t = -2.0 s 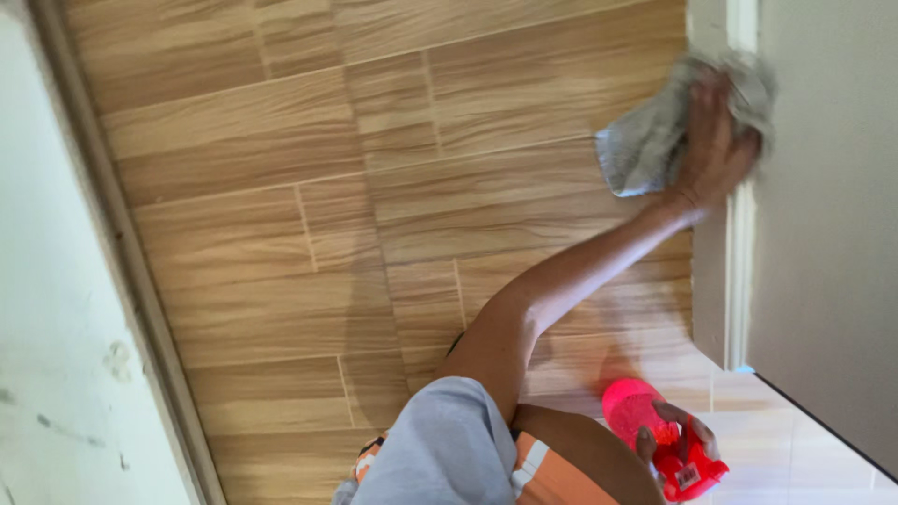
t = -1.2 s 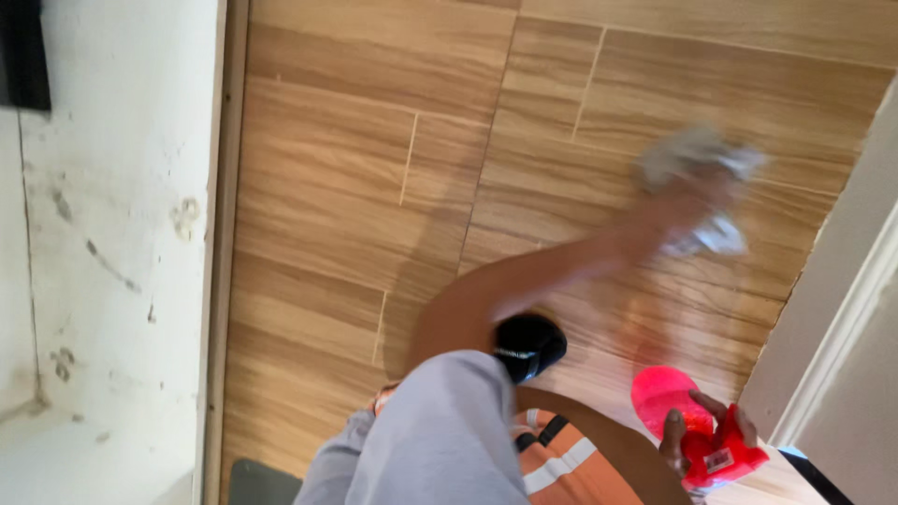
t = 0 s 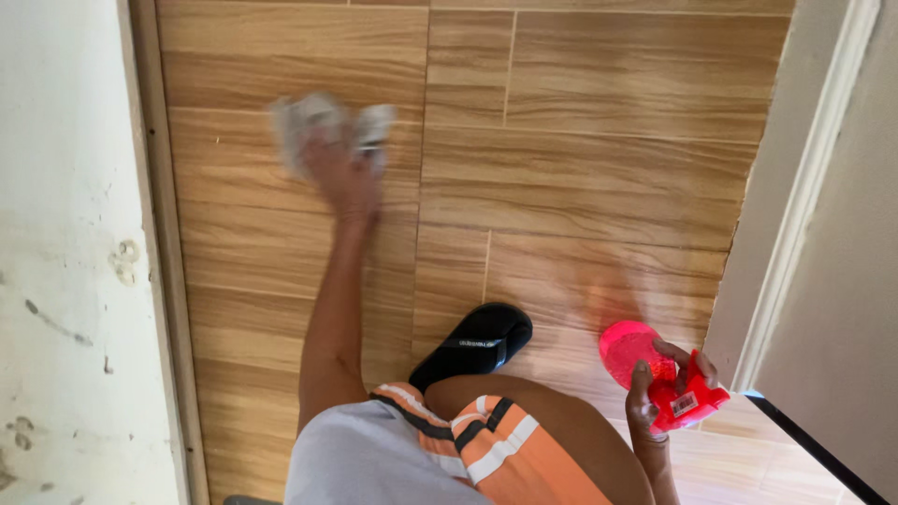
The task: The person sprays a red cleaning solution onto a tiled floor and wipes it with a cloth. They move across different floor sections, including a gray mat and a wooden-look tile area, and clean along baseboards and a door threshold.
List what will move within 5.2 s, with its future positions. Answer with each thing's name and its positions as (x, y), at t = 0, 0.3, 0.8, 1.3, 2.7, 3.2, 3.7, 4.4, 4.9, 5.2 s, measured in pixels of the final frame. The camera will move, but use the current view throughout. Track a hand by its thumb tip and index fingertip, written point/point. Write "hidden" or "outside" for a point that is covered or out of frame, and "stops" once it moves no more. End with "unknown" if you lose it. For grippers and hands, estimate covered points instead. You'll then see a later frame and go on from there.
gray cleaning cloth: (326, 126) (335, 106) (691, 65) (773, 111) (744, 100) (750, 61) (741, 51) (749, 162) (745, 187) (701, 298)
red spray bottle: (659, 376) (649, 373) (638, 373) (636, 381) (636, 388) (636, 388) (638, 386) (640, 385) (643, 430) (641, 432)
left hand: (379, 141)/(351, 107) (392, 109)/(364, 72) (811, 46)/outside (827, 182)/(839, 134) (831, 95)/(829, 76) (862, 45)/(833, 48) (856, 44)/(835, 4) (788, 251)/(823, 190) (823, 190)/(805, 140) (747, 349)/(756, 289)
right hand: (641, 361)/(692, 353) (634, 355)/(686, 346) (624, 358)/(675, 352) (622, 363)/(672, 355) (618, 376)/(669, 370) (618, 378)/(668, 370) (620, 375)/(673, 369) (621, 372)/(672, 366) (623, 415)/(673, 410) (624, 416)/(675, 412)

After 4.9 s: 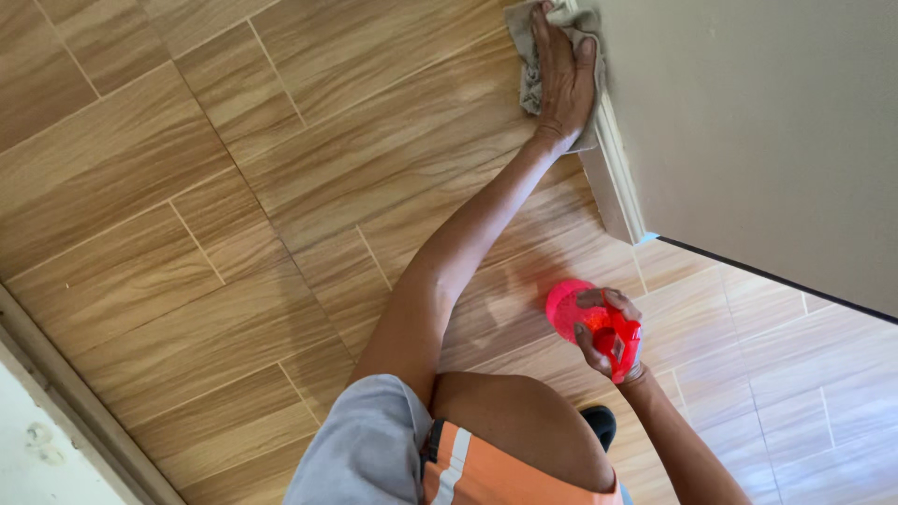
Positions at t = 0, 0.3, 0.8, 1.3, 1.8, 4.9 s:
gray cleaning cloth: (544, 63) (575, 180) (511, 43) (524, 54) (534, 99) outside
red spray bottle: (595, 324) (594, 327) (594, 329) (598, 328) (601, 324) (586, 195)
left hand: (601, 28)/outside (636, 201)/(610, 146) (569, 26)/(529, 3) (599, 39)/outside (601, 115)/(586, 61) outside
right hand: (577, 321)/(605, 292) (578, 321)/(608, 293) (579, 330)/(610, 300) (582, 327)/(614, 296) (586, 323)/(612, 288) (569, 182)/(629, 155)

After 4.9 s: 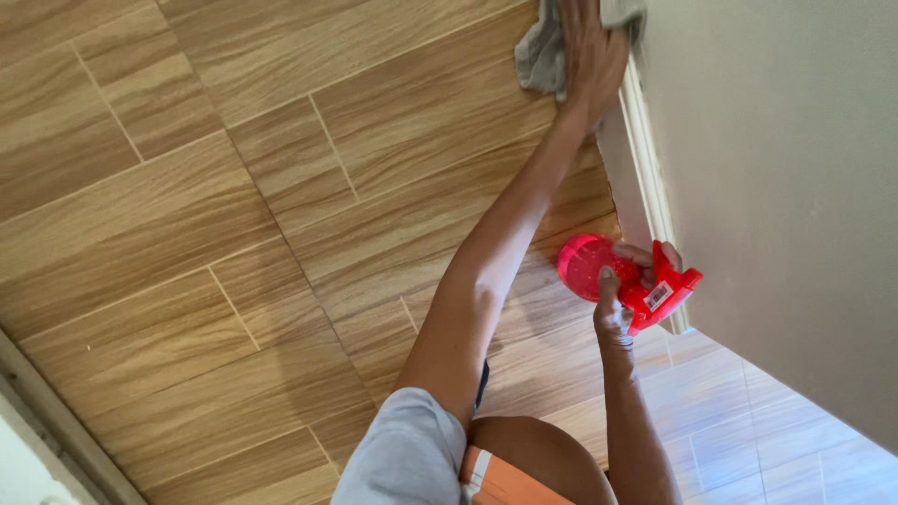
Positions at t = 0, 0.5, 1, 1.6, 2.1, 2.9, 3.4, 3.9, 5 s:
gray cleaning cloth: (554, 42) (589, 117) (837, 216) (631, 246) (647, 231) (630, 277) outside outside (881, 347)
red spray bottle: (624, 278) (596, 335) (591, 337) (621, 384) (623, 388) (621, 378) (700, 442) (706, 409) (729, 407)
left hand: (628, 4)/outside (672, 118)/(637, 42) (870, 296)/outside (671, 296)/(697, 279) (682, 239)/(659, 177) (640, 297)/(644, 238) outside outside (839, 335)/(884, 341)
right hand: (609, 264)/(669, 244) (581, 324)/(629, 300) (566, 325)/(600, 303) (604, 378)/(640, 355) (605, 384)/(644, 363) (608, 379)/(633, 344) (674, 429)/(694, 406) (687, 402)/(733, 374) (710, 396)/(770, 370)

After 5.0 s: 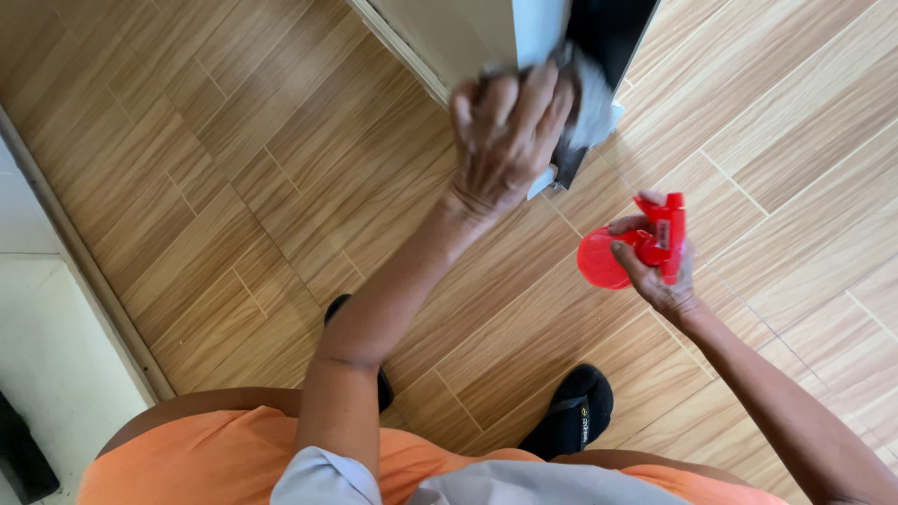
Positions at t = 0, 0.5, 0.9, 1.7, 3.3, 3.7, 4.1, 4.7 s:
gray cleaning cloth: (578, 95) (534, 150) (521, 198) (608, 64) hidden (552, 158) (520, 188) (545, 206)
red spray bottle: (633, 248) (608, 235) (590, 191) (621, 262) (647, 187) (686, 225) (638, 251) (541, 284)
left hand: (555, 105)/(558, 86) (554, 165)/(550, 156) (519, 213)/(523, 192) (568, 74)/(551, 65) outside (560, 174)/(552, 169) (553, 196)/(545, 184) (526, 210)/(526, 192)
right hand: (613, 247)/(642, 196) (582, 236)/(611, 154) (562, 187)/(581, 124) (603, 252)/(617, 213) (605, 188)/(631, 115) (660, 217)/(691, 165) (620, 241)/(644, 197) (537, 313)/(539, 249)

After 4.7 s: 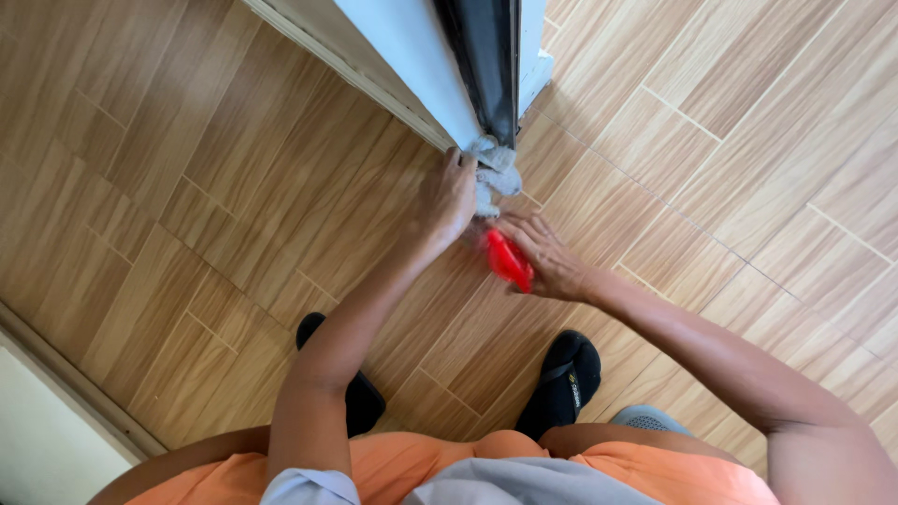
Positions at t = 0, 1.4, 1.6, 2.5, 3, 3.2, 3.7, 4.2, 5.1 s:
gray cleaning cloth: (494, 174) (492, 13) (511, 60) (500, 18) (534, 73) (538, 73) (543, 64) (524, 90) (527, 83)
red spray bottle: (505, 258) (512, 257) (508, 251) (499, 250) (495, 245) (491, 244) (496, 243) (499, 235) (502, 237)
left hand: (475, 183)/(472, 164) (539, 273)/(523, 246) (530, 255)/(523, 252) (519, 253)/(514, 255) (512, 247)/(507, 245) (507, 247)/(504, 243) (514, 245)/(511, 245) (518, 241)/(514, 241) (521, 245)/(516, 240)
right hand: (508, 288)/(495, 224) (498, 67)/(510, 43) (505, 93)/(511, 73) (506, 61)/(512, 43) (527, 89)/(535, 73) (529, 77)/(542, 71) (547, 74)/(555, 57) (523, 106)/(526, 101) (519, 92)/(522, 89)

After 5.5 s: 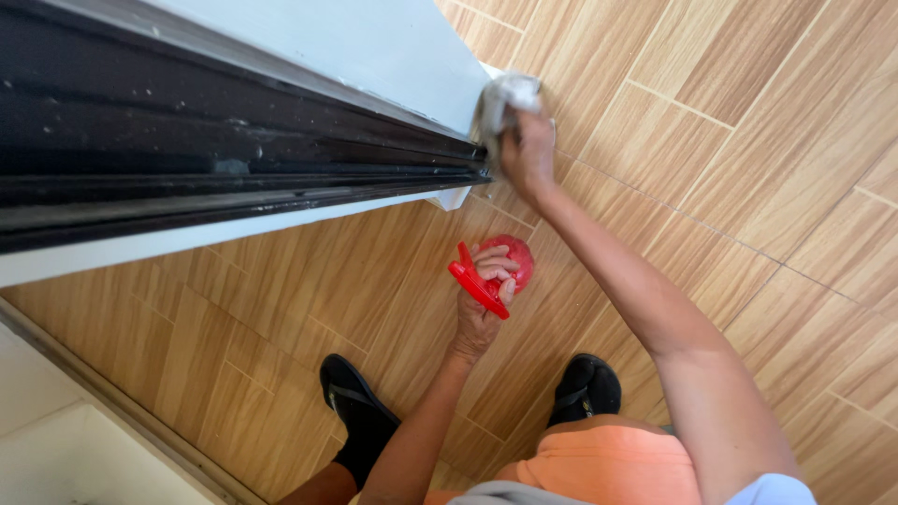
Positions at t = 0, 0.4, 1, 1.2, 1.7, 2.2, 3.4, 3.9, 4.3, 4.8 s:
gray cleaning cloth: (505, 107) (501, 108) (501, 84) (500, 103) (654, 69) (649, 85) (518, 91) (506, 98) (507, 105) (510, 113)
red spray bottle: (492, 274) (491, 274) (490, 276) (492, 271) (493, 261) (490, 259) (515, 257) (481, 279) stops
left hand: (513, 282)/(508, 278) (514, 283)/(508, 279) (513, 284)/(507, 279) (515, 275)/(507, 270) (520, 271)/(467, 242) (512, 257)/(453, 223) (540, 245)/(495, 210) (505, 272)/(462, 243) (501, 277)/(463, 249) (498, 278)/(461, 250)
right hand: (508, 109)/(509, 88) (518, 124)/(511, 116) (497, 101)/(498, 101) (497, 134)/(499, 121) (683, 54)/(683, 57) (668, 76)/(673, 77) (515, 113)/(521, 99) (499, 115)/(492, 116) (493, 122)/(485, 121) (509, 116)/(504, 120)

